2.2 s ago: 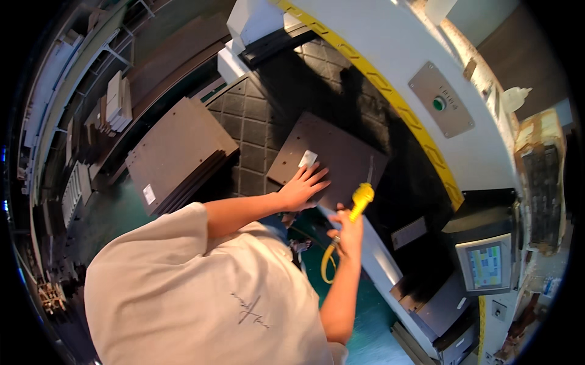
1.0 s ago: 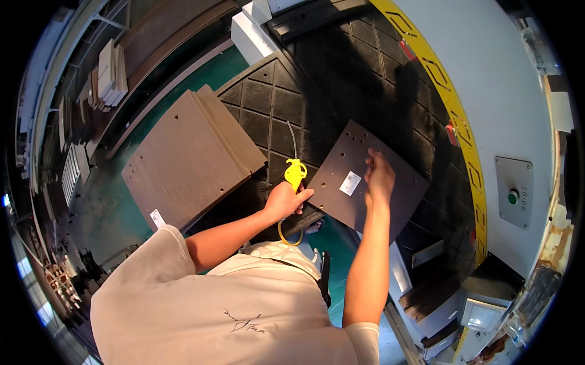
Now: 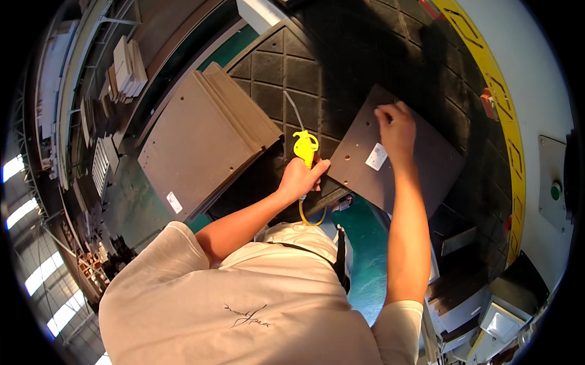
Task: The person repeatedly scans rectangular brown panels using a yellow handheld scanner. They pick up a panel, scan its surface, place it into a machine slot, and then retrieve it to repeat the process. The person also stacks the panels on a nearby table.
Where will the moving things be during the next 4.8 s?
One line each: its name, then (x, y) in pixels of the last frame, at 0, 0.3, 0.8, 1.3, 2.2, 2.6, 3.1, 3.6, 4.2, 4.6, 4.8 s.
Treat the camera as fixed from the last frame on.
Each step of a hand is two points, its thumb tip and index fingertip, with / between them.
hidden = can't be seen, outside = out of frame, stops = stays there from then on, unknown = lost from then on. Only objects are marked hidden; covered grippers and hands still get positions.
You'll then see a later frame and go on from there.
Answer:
yellow air blow gun with hose: (305, 148) (287, 155) (306, 146) (298, 160) (381, 227) (411, 274) (425, 143) (449, 143) (473, 260) (502, 261) (442, 266)
brown drilled panel with white label: (396, 155) (396, 155) (396, 155) (396, 155) (396, 155) (401, 160) (401, 125) (419, 85) (445, 65) (450, 65) (450, 70)
left hand: (327, 164)/(321, 170) (313, 165)/(309, 173) (330, 167)/(313, 170) (322, 171)/(316, 182) (378, 214)/(350, 236) (365, 205)/(371, 174) (361, 154)/(363, 119) (399, 138)/(399, 98) (435, 102)/(429, 63) (435, 100)/(428, 57) (435, 102)/(425, 56)
right hand: (381, 117)/(382, 117) (327, 189)/(329, 187) (416, 221)/(415, 220) (468, 210)/(468, 213) (381, 240)/(382, 221) (398, 279)/(401, 268) (414, 155)/(416, 148) (435, 160)/(438, 147) (431, 277)/(464, 236) (461, 272)/(489, 241) (415, 275)/(432, 255)

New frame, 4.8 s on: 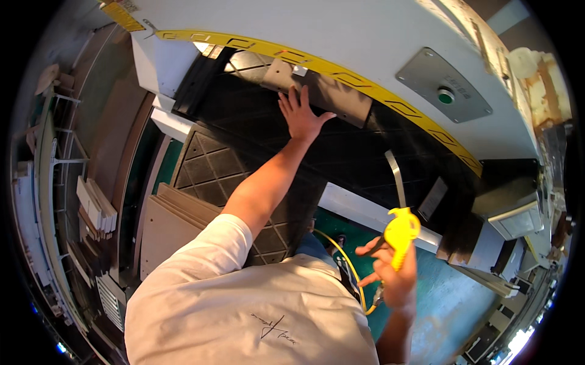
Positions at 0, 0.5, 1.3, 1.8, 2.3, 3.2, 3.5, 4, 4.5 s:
yellow air blow gun with hose: (401, 232) (389, 314) (380, 280) (378, 279) (397, 287) (380, 283) stops
brown drilled panel with white label: (318, 86) (347, 102) stops
left hand: (334, 113)/(304, 85) (324, 118)/(302, 95) (382, 178)/(368, 187) (403, 208)/(383, 213) (389, 168)/(383, 169) (422, 183)/(414, 177) (417, 198)/(413, 185) stops
right hand: (380, 254)/(387, 230) (388, 322)/(395, 307) (369, 294)/(371, 283) (372, 291)/(375, 279) (397, 296)/(387, 278) (383, 294)/(370, 295) (385, 289)/(373, 291) (384, 289)/(372, 291) (381, 292)/(370, 290)

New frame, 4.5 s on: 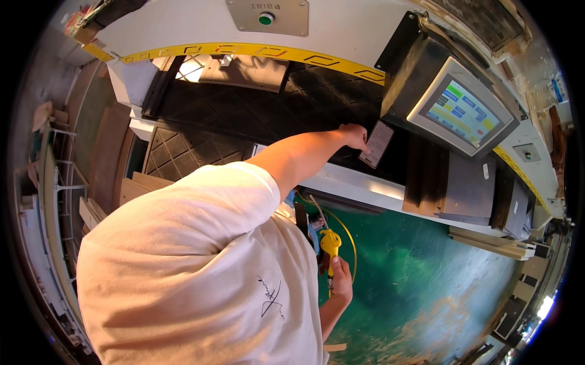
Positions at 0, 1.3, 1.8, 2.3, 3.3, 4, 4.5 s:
yellow air blow gun with hose: (331, 244) (337, 251) (335, 253) (335, 254) (386, 284) (348, 199) (291, 169)
brown drilled panel with white label: (243, 68) (243, 68) (243, 68) (243, 68) (243, 68) (241, 70) (250, 117)
left hand: (368, 153)/(361, 143) (366, 154)/(361, 142) (369, 148)/(362, 142) (367, 154)/(362, 142) (369, 125)/(363, 130) (254, 97)/(238, 77) (262, 163)/(258, 142)
right hand: (334, 254)/(325, 254) (341, 263)/(327, 266) (337, 265)/(325, 269) (338, 265)/(325, 268) (386, 293)/(376, 277) (352, 211)/(329, 196) (295, 179)/(291, 186)

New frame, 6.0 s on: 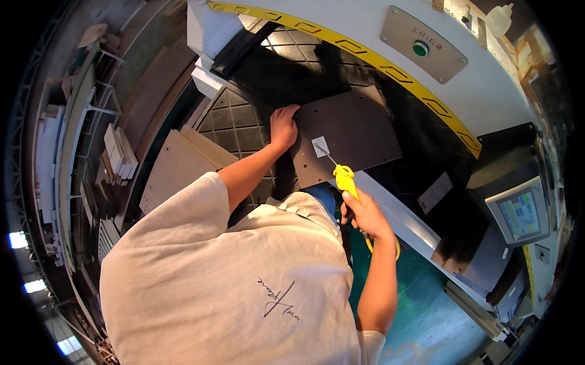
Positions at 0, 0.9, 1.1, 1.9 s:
yellow air blow gun with hose: (346, 180) (335, 193) (331, 179) (389, 310)
brown drilled panel with white label: (346, 135) (347, 135) (346, 138) (429, 268)
left hand: (291, 120)/(297, 106) (294, 119)/(297, 106) (293, 118)/(296, 106) (404, 226)/(406, 221)
right hand: (347, 190)/(345, 199) (328, 214)/(327, 207) (323, 187)/(327, 182) (376, 301)/(379, 302)

